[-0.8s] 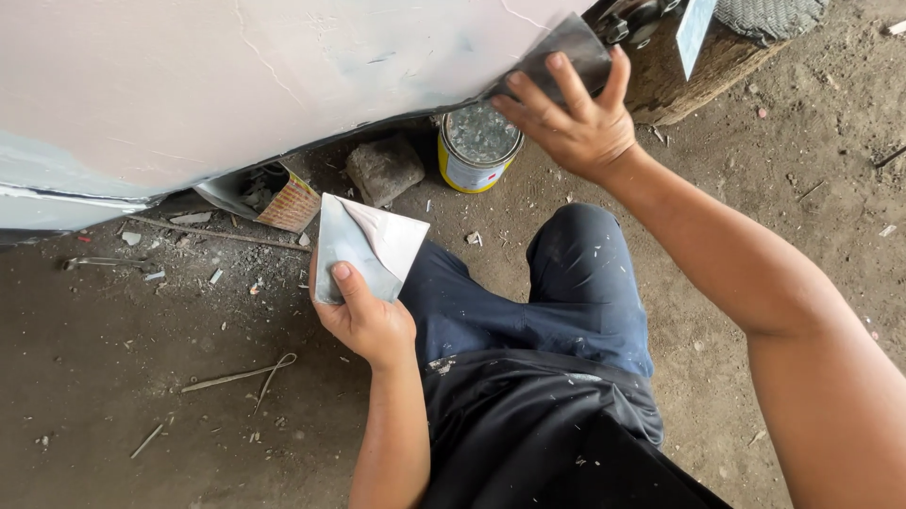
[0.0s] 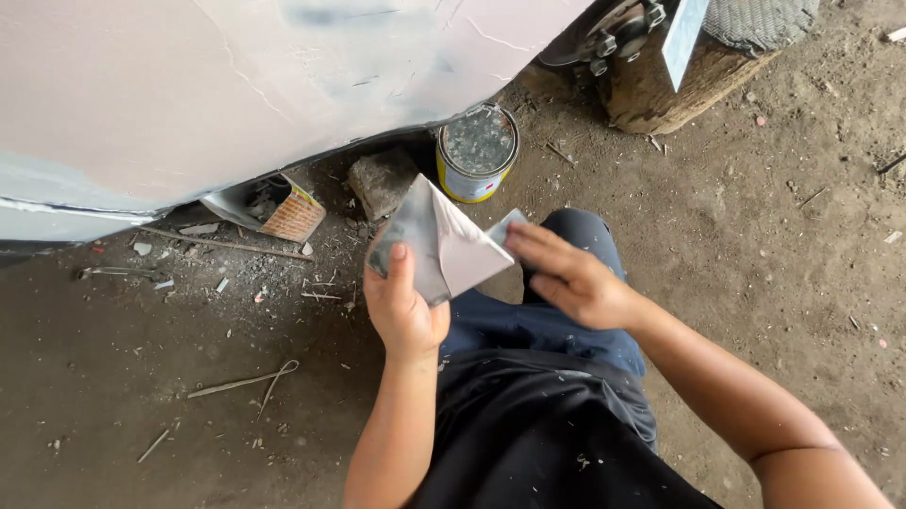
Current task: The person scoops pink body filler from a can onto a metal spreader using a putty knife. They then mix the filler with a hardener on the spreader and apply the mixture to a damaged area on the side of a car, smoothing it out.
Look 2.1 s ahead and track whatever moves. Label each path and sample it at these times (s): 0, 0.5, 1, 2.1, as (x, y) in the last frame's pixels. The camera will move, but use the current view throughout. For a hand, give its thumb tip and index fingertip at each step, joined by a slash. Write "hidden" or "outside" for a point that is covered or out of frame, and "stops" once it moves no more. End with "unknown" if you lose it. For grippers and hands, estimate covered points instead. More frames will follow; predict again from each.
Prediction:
metal spreader plate holding filler: (437, 245) (473, 248) (479, 226) (430, 229)
flat metal putty blade: (510, 236) (536, 195) (532, 233) outside
left hand: (401, 245)/(405, 214) (460, 249)/(462, 221) (461, 238)/(462, 205) (402, 239)/(400, 206)
right hand: (537, 284)/(510, 244) (542, 264)/(523, 218) (521, 295)/(496, 277) (661, 34)/outside

